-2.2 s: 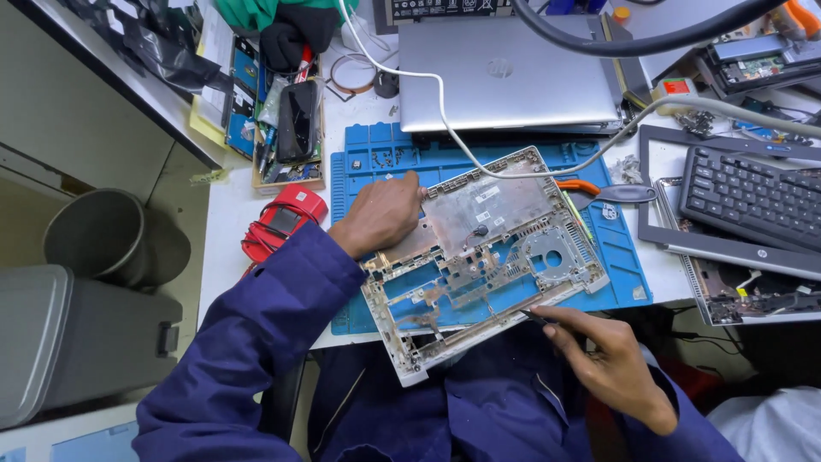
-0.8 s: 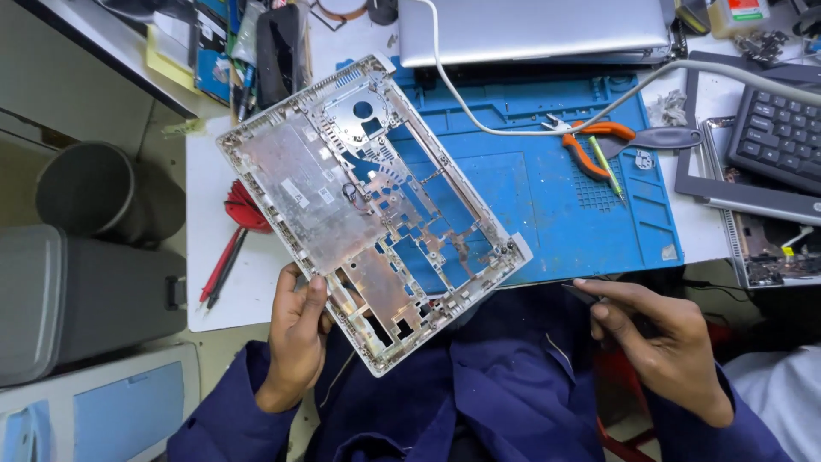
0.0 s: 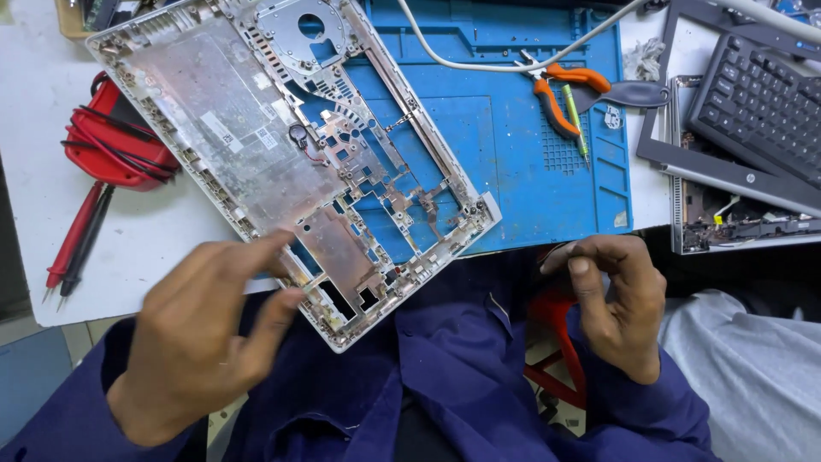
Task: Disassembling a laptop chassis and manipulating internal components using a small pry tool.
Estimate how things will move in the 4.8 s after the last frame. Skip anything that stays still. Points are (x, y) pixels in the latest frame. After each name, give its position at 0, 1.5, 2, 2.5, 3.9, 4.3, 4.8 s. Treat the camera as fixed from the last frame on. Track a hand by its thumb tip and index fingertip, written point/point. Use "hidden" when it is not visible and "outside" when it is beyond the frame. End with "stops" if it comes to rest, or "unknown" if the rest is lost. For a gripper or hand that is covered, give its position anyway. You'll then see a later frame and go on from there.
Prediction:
silver laptop chassis frame: (305, 160) (310, 174) (314, 172) (319, 172) (332, 178) stops
small flat metal pry tool: (559, 254) (497, 213) (497, 221) (476, 203) (459, 204) stops
left hand: (301, 293)/(290, 237) (441, 275)/(451, 193) (437, 252)/(452, 196) (431, 247)/(453, 197) (431, 261)/(451, 200) (437, 267)/(438, 171) (435, 284)/(440, 170)
right hand: (578, 259)/(580, 251) (502, 213)/(499, 207) (495, 207)/(497, 209) (478, 199)/(485, 197) (472, 191)/(467, 203) stops

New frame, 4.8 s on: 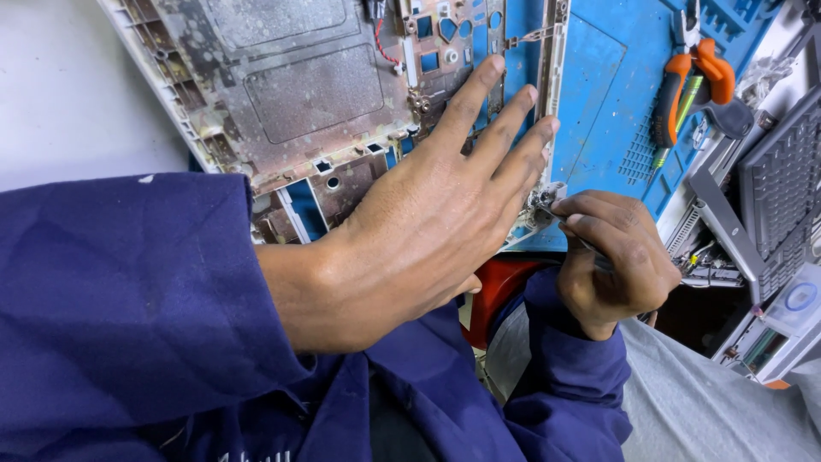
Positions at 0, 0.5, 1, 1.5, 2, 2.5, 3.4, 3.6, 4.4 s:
small flat metal pry tool: (554, 216) (544, 216) (572, 225) (566, 220) (557, 217) (553, 215) (556, 216) (559, 217) (548, 233)
left hand: (473, 298)/(548, 154) (489, 273)/(546, 153) (489, 254)/(548, 154) (494, 258)/(548, 152) (497, 249)/(549, 150) (493, 246)/(548, 150) (496, 247)/(550, 144) (494, 247)/(548, 147) (487, 254)/(545, 147)
right hand: (589, 213)/(575, 226) (580, 216)/(552, 228) (580, 236)/(588, 242) (576, 222)/(575, 226) (584, 216)/(568, 227) (584, 212)/(565, 228) (586, 210)/(567, 225) (590, 209)/(571, 224) (561, 230)/(547, 230)

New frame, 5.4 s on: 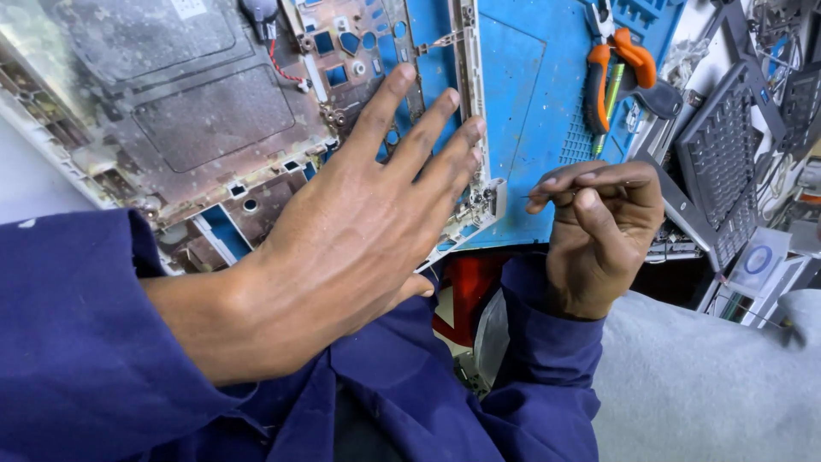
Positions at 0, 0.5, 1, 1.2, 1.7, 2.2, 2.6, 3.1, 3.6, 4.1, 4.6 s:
silver laptop chassis frame: (285, 103) (287, 101) (292, 102) (293, 101) (298, 105) (298, 106) (303, 106) stops
small flat metal pry tool: (564, 195) (543, 213) (488, 214) (496, 217) (497, 209) (485, 209) (486, 208) (488, 206) (485, 205) hidden hidden
left hand: (430, 301)/(479, 151) (430, 304)/(479, 151) (429, 300)/(482, 146) (429, 296)/(481, 146) (431, 250)/(480, 145) (442, 241)/(476, 145) (437, 247)/(478, 145) (433, 252)/(481, 139) (431, 250)/(478, 141) (434, 255)/(475, 140) (442, 249)/(477, 140)
right hand: (581, 191)/(590, 188) (552, 204)/(576, 166) (501, 225)/(501, 215) (498, 224)/(501, 203) (511, 206)/(507, 208) (510, 215)/(485, 202) (486, 205)/(482, 216) (492, 201)/(493, 217) (492, 201)/(486, 207) (493, 201)/(482, 206) (493, 205)/(476, 207)

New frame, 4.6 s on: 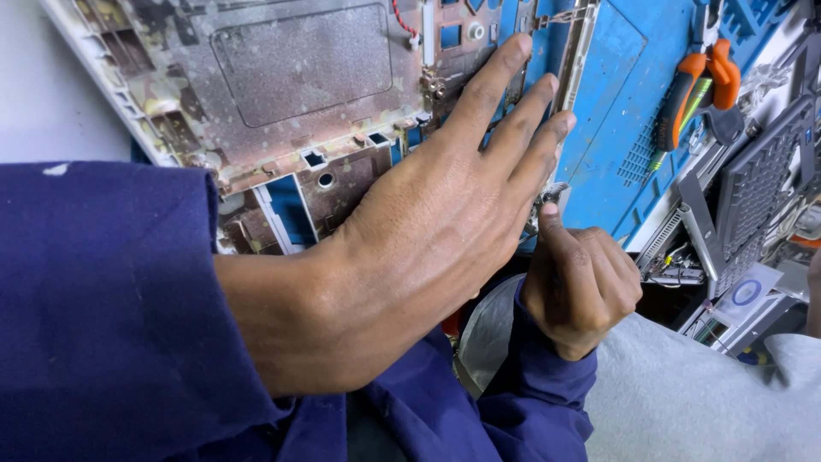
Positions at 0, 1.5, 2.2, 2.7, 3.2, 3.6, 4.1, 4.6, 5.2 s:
left hand: (503, 258)/(563, 146) (499, 257)/(567, 151) (499, 257)/(566, 148) (495, 257)/(564, 144) (496, 260)/(562, 150) (496, 287)/(572, 153) (489, 291)/(572, 150) (506, 257)/(575, 149) (503, 256)/(572, 152)
right hand: (559, 217)/(540, 216) (565, 223)/(561, 240) (555, 221)/(547, 230) (555, 221)/(546, 226) (555, 219)/(541, 230) (558, 221)/(552, 240) (564, 221)/(561, 228) (566, 219)/(567, 239) (562, 223)/(547, 230)

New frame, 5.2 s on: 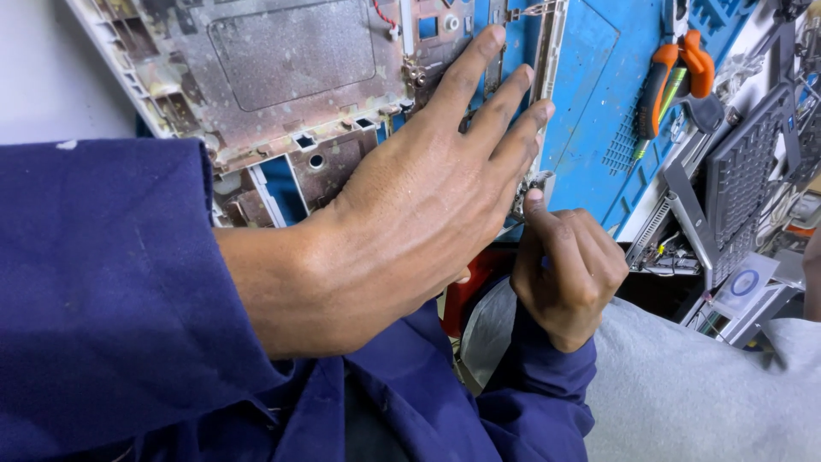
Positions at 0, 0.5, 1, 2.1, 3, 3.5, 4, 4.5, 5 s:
left hand: (484, 238)/(544, 136) (479, 251)/(543, 135) (472, 249)/(542, 147) (477, 281)/(552, 136) (480, 260)/(546, 136) (472, 288)/(547, 137) (480, 268)/(542, 137) (482, 245)/(548, 134) (483, 244)/(545, 135)
right hand: (539, 205)/(525, 213) (537, 206)/(538, 206) (545, 204)/(545, 213) (540, 204)/(541, 210) stops

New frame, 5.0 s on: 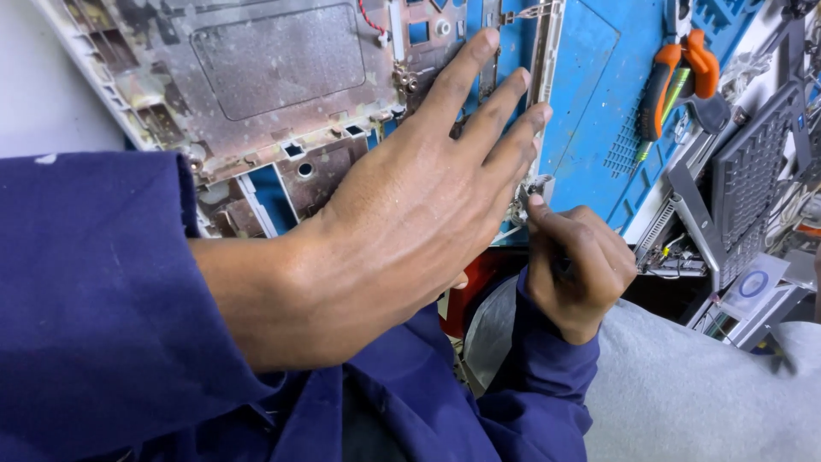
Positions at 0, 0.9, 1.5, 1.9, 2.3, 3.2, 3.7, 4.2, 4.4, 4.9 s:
silver laptop chassis frame: (357, 71) (353, 67) (349, 59) (350, 53) (376, 55) (380, 57) (376, 57) (370, 55) stops
small flat metal pry tool: hidden (526, 210) (567, 217) (566, 239) (588, 259) hidden hidden hidden hidden hidden
left hand: (477, 250)/(538, 139) (473, 262)/(539, 142) (468, 291)/(541, 143) (476, 292)/(561, 149) (491, 290)/(572, 152) (499, 290)/(576, 151) (494, 290)/(575, 151) (493, 293)/(574, 149) (491, 290)/(568, 148) (488, 289)/(565, 147)
right hand: (535, 203)/(532, 216) (531, 213)/(534, 220) (568, 224)/(577, 213) (570, 241)/(583, 229) (622, 251)/(610, 249) (613, 243)/(581, 214) (586, 225)/(570, 206) (597, 228)/(570, 207) (600, 223)/(572, 205) (593, 225)/(565, 204)

